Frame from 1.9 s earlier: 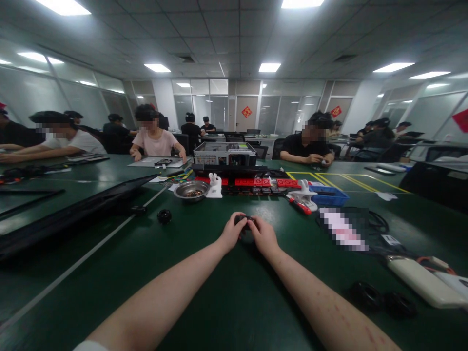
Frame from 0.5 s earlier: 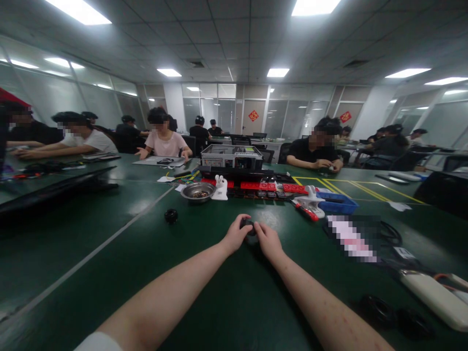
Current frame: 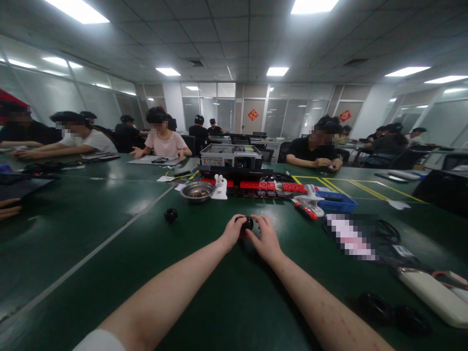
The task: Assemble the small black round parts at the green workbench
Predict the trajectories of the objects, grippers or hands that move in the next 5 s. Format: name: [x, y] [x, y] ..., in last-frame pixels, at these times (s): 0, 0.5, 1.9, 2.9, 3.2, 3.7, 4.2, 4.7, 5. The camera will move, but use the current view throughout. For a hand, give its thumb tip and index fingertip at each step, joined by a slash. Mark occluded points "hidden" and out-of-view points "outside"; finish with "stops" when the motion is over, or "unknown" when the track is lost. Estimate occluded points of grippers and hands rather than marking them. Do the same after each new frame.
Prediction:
right hand: [250, 229]/[251, 216] [252, 225]/[251, 227] [252, 224]/[253, 237] [251, 226]/[250, 234] [248, 233]/[249, 218] [252, 225]/[251, 229] [252, 225]/[253, 219] [254, 224]/[251, 223] [251, 229]/[250, 215]

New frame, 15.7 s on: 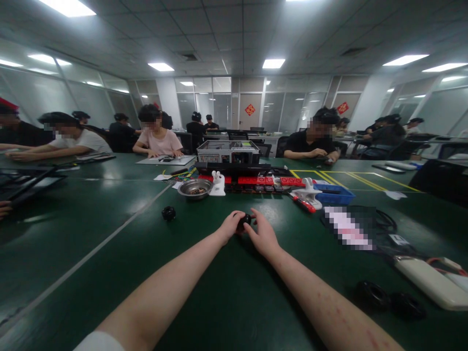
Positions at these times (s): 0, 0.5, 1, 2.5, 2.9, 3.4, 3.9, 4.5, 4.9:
right hand: [247, 224]/[251, 210] [249, 224]/[249, 212] [251, 218]/[250, 220] [245, 228]/[248, 213] [248, 221]/[248, 224] [246, 226]/[248, 209] [249, 221]/[248, 217] [250, 220]/[254, 209] [249, 223]/[248, 216]

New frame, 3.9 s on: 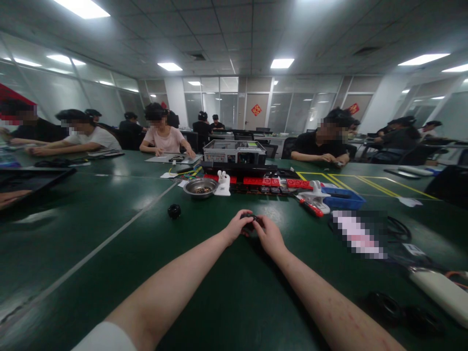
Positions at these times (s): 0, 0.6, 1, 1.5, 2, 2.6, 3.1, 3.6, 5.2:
left hand: [252, 218]/[252, 214] [246, 214]/[249, 212] [251, 216]/[252, 214] [250, 217]/[251, 214] [248, 210]/[250, 214] [248, 216]/[250, 213] [246, 209]/[252, 218] [250, 220]/[251, 218] [186, 202]/[187, 194]
right hand: [254, 222]/[254, 218] [256, 221]/[259, 211] [255, 225]/[254, 218] [255, 222]/[255, 218] [253, 227]/[252, 216] [252, 223]/[252, 224] [258, 224]/[255, 209] [255, 226]/[254, 214] unknown

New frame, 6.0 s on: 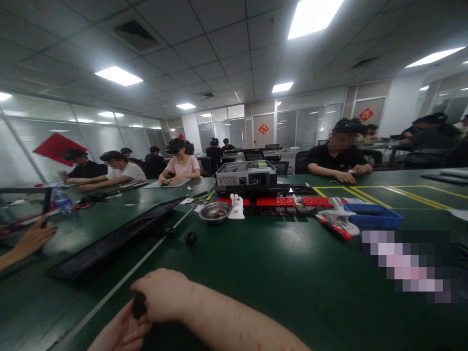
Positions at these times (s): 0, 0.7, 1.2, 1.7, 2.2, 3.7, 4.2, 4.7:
small black round part: [139, 305] [130, 306] [132, 307] [133, 308] [127, 315] [149, 299] [153, 277] [150, 291]
left hand: [148, 299]/[144, 309] [126, 296]/[122, 326] [129, 296]/[121, 332] [132, 297]/[124, 333] [131, 296]/[134, 320] [149, 280]/[141, 319] [157, 277]/[157, 276] [157, 272]/[150, 299]
right hand: [132, 317]/[135, 289] [120, 323]/[142, 298] [119, 324]/[145, 298] [127, 316]/[145, 299] [108, 342]/[133, 305] [140, 312]/[151, 288] [169, 264]/[161, 271] [140, 303]/[155, 281]

